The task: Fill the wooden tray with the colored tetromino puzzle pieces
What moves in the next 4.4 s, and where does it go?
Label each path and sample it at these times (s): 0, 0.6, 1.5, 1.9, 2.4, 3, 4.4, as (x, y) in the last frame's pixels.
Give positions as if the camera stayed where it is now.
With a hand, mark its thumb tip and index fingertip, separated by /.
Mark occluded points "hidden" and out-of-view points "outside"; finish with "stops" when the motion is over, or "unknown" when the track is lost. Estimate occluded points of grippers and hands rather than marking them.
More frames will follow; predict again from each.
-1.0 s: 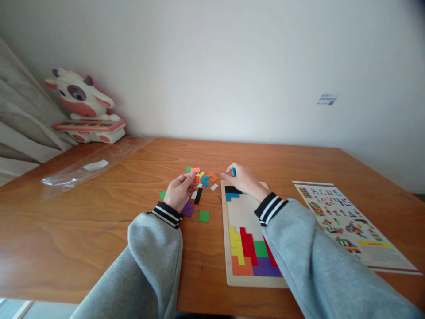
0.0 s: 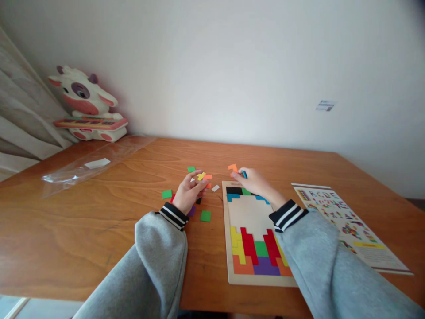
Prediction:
orange U-shaped puzzle piece: (208, 177) (237, 207) (238, 207) (237, 207) stops
orange U-shaped puzzle piece: (233, 167) (270, 200) (264, 215) (271, 213) (269, 208) stops
blue puzzle piece: (244, 174) (286, 207) (283, 218) (284, 214) (282, 210) (282, 208) (287, 201)
left hand: (211, 181)/(205, 173) (237, 211)/(235, 203) (230, 218)/(238, 213) (229, 217)/(238, 212) (228, 216)/(237, 212) (229, 214)/(234, 210) (218, 204)/(223, 200)
right hand: (232, 174)/(239, 182) (271, 200)/(273, 215) (265, 218)/(256, 214) (267, 220)/(262, 208) (265, 214)/(263, 202) (266, 211)/(262, 199) (275, 195)/(274, 201)

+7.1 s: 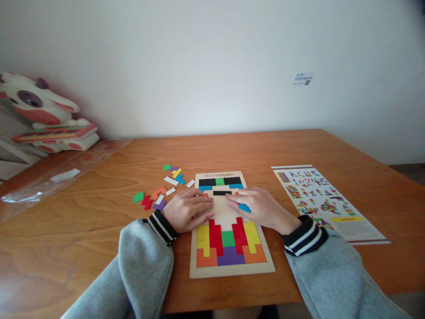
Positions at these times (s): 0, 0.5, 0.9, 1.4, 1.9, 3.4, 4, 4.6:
blue puzzle piece: (244, 207) (241, 204) (243, 202) (244, 203) (244, 198) (242, 201) stops
left hand: (211, 214)/(215, 206) (209, 210)/(210, 209) (218, 210)/(222, 196) (218, 212)/(223, 199) (217, 214)/(222, 199) (214, 212)/(217, 197) (212, 209)/(216, 195) (211, 207)/(214, 193)
right hand: (230, 203)/(225, 197) (230, 199)/(224, 193) (231, 198)/(225, 192) (231, 199)/(226, 194) (233, 194)/(230, 187) (230, 197)/(226, 189) stops

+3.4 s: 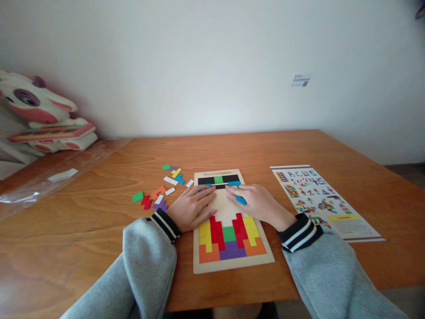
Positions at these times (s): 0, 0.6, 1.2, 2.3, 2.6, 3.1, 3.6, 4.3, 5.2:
blue puzzle piece: (241, 200) (239, 199) (239, 198) (226, 201) (225, 203) (233, 193) (235, 196) (235, 190) (233, 187)
left hand: (214, 211)/(217, 196) (212, 208)/(216, 195) (211, 206)/(214, 193) stops
right hand: (230, 196)/(225, 189) (230, 195)/(225, 187) (230, 194)/(226, 187) (217, 196)/(214, 194) (217, 198)/(214, 195) (225, 188)/(221, 181) (224, 193)/(221, 193) (226, 189)/(223, 188) (220, 188)/(220, 186)

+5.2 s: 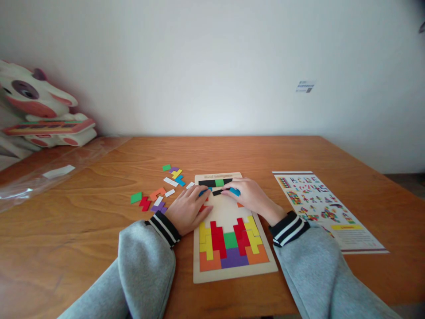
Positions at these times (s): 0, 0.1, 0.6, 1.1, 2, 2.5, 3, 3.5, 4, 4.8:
blue puzzle piece: (235, 191) (235, 191) (235, 194) (234, 189) (244, 187) (240, 188) (240, 189) (252, 188) (255, 184) hidden
left hand: (211, 207)/(212, 194) (211, 207)/(212, 195) (211, 207)/(212, 195) (211, 207)/(212, 194) (217, 203)/(216, 191) (218, 205)/(216, 191) (217, 204)/(215, 190) (213, 203)/(212, 191) (204, 205)/(207, 192) (192, 199)/(197, 196)
right hand: (221, 192)/(222, 190) (222, 191)/(222, 190) (221, 195)/(218, 192) (223, 189)/(220, 187) (232, 187)/(230, 186) (228, 187)/(227, 187) (228, 187)/(227, 187) (235, 193)/(245, 191) (239, 183)/(252, 188) (247, 174)/(251, 180)

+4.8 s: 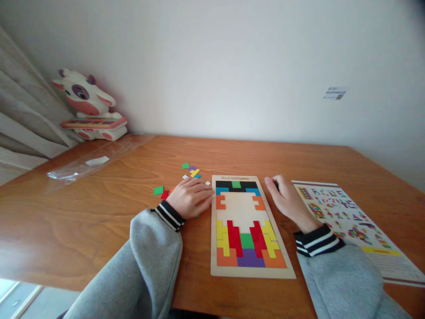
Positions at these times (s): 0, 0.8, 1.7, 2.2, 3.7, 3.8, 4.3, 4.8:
purple puzzle piece: (180, 204) (180, 204) (195, 196) (204, 192) (246, 186) (250, 184) (252, 187) (248, 185)
purple puzzle piece: hidden hidden hidden hidden hidden hidden (185, 197) (190, 184)
left hand: (210, 197)/(215, 195) (184, 200)/(185, 185) (180, 206)/(190, 203) (202, 188)/(204, 184) (200, 190)/(202, 190) (190, 194)/(191, 192) (183, 203)/(190, 200) (188, 189)/(192, 182)
right hand: (266, 179)/(269, 186) (265, 180)/(269, 183) (265, 179)/(271, 185) (266, 176)/(270, 186) (250, 186)/(250, 187) (254, 184)/(255, 185) (257, 188)/(255, 190) (254, 188)/(254, 190)

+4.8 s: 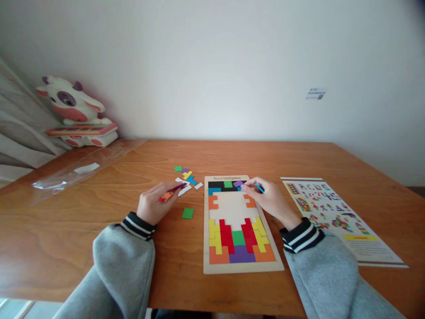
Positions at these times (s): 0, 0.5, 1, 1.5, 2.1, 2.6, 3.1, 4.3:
blue puzzle piece: (260, 188) (237, 190) (234, 196) (236, 203) (236, 204) (240, 195) (233, 191) (218, 186)
purple puzzle piece: (238, 184) (223, 187) (220, 192) stops
purple puzzle piece: (182, 186) (204, 184) (208, 184) (208, 185) (210, 190) (212, 188) (226, 200) (227, 196)
left hand: (180, 191)/(184, 184) (206, 185)/(209, 184) (209, 188)/(209, 186) (209, 188)/(208, 186) (210, 193)/(211, 189) (209, 189)/(210, 189) (224, 196)/(225, 199) (223, 194)/(225, 197)
right hand: (244, 187)/(245, 189) (224, 189)/(218, 181) (220, 198)/(219, 191) (223, 201)/(219, 197) (223, 201)/(219, 199) (229, 189)/(234, 200) (230, 184)/(224, 184) (227, 188)/(227, 186)

